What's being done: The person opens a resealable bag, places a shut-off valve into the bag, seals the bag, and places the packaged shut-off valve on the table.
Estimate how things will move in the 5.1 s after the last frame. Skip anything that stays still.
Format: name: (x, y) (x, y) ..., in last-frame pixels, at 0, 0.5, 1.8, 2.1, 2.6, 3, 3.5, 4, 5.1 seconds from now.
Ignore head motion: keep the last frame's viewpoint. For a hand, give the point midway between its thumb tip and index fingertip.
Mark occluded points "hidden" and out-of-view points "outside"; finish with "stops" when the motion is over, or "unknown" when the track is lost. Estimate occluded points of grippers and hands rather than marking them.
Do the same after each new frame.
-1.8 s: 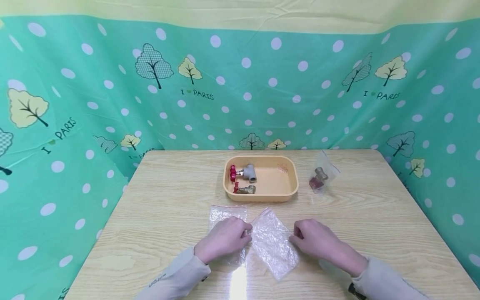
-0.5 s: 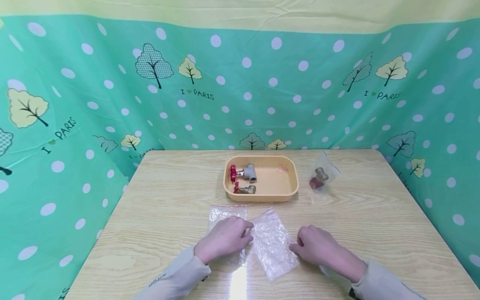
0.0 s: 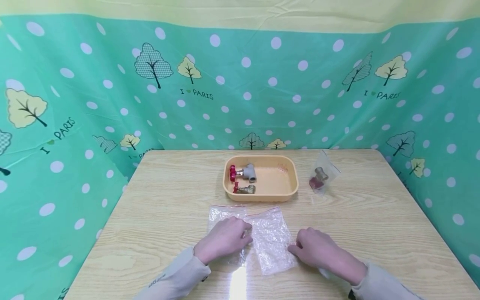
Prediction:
left hand: (248, 243) (247, 245) (248, 246) (250, 245) (251, 240) (252, 239) (253, 239) (255, 236) (258, 244)
right hand: (295, 256) (292, 258) (290, 236) (287, 224) (283, 220) (283, 220) (284, 223) (287, 222) (291, 217)

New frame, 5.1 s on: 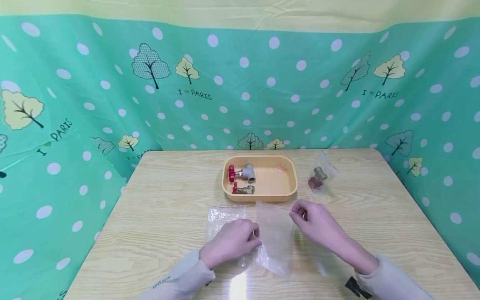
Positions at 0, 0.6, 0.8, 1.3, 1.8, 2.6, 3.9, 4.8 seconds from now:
clear resealable plastic bag: (275, 238) (277, 230) (278, 228) (278, 222) (272, 223) (266, 215) stops
left hand: (257, 245) (258, 245) (260, 244) (266, 234) (273, 219) (266, 217) (265, 221) (263, 223)
right hand: (290, 217) (294, 213) (295, 212) (294, 215) (284, 223) (272, 234) (267, 219) (271, 221)

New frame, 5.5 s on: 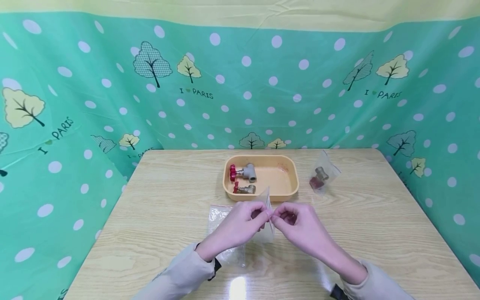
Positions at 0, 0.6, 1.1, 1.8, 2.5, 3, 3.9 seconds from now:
clear resealable plastic bag: (265, 217) (267, 219) (266, 220) (270, 223) (273, 224) (274, 224) (271, 221)
left hand: (268, 219) (262, 221) (267, 223) (251, 224) (277, 221) stops
right hand: (270, 221) (276, 221) (271, 221) (290, 223) (285, 224) (285, 225) (267, 232)

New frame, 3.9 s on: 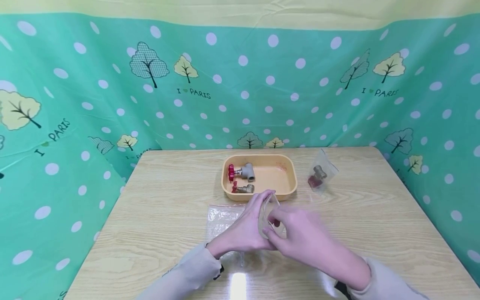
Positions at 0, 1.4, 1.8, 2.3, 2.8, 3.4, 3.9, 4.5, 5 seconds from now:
right hand: (265, 231) (268, 218) (262, 225) (262, 232) (267, 232) (262, 233) (273, 197) (283, 172) (275, 164)

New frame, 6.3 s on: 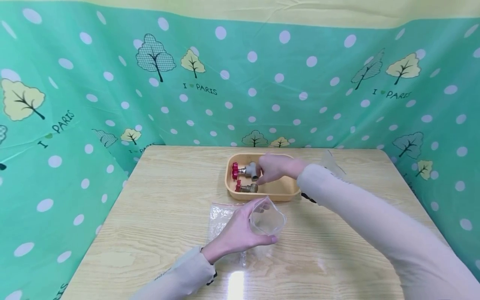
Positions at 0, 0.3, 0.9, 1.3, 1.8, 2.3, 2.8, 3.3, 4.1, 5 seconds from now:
small brass shut-off valve with red handwheel: (247, 187) (247, 187) (247, 188) (247, 188) (247, 187) (255, 187) stops
right hand: (256, 183) (251, 188) (251, 190) (252, 190) (252, 190) (260, 192) (266, 191) stops

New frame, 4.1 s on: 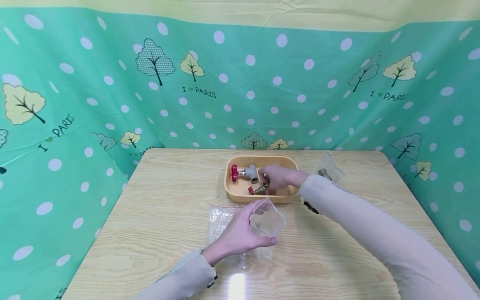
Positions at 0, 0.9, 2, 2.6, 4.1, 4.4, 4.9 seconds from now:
small brass shut-off valve with red handwheel: (259, 189) (257, 188) (255, 184) (260, 180) (272, 175) (274, 174) (276, 173)
right hand: (263, 191) (263, 190) (256, 187) (258, 183) (270, 179) (273, 177) (275, 177)

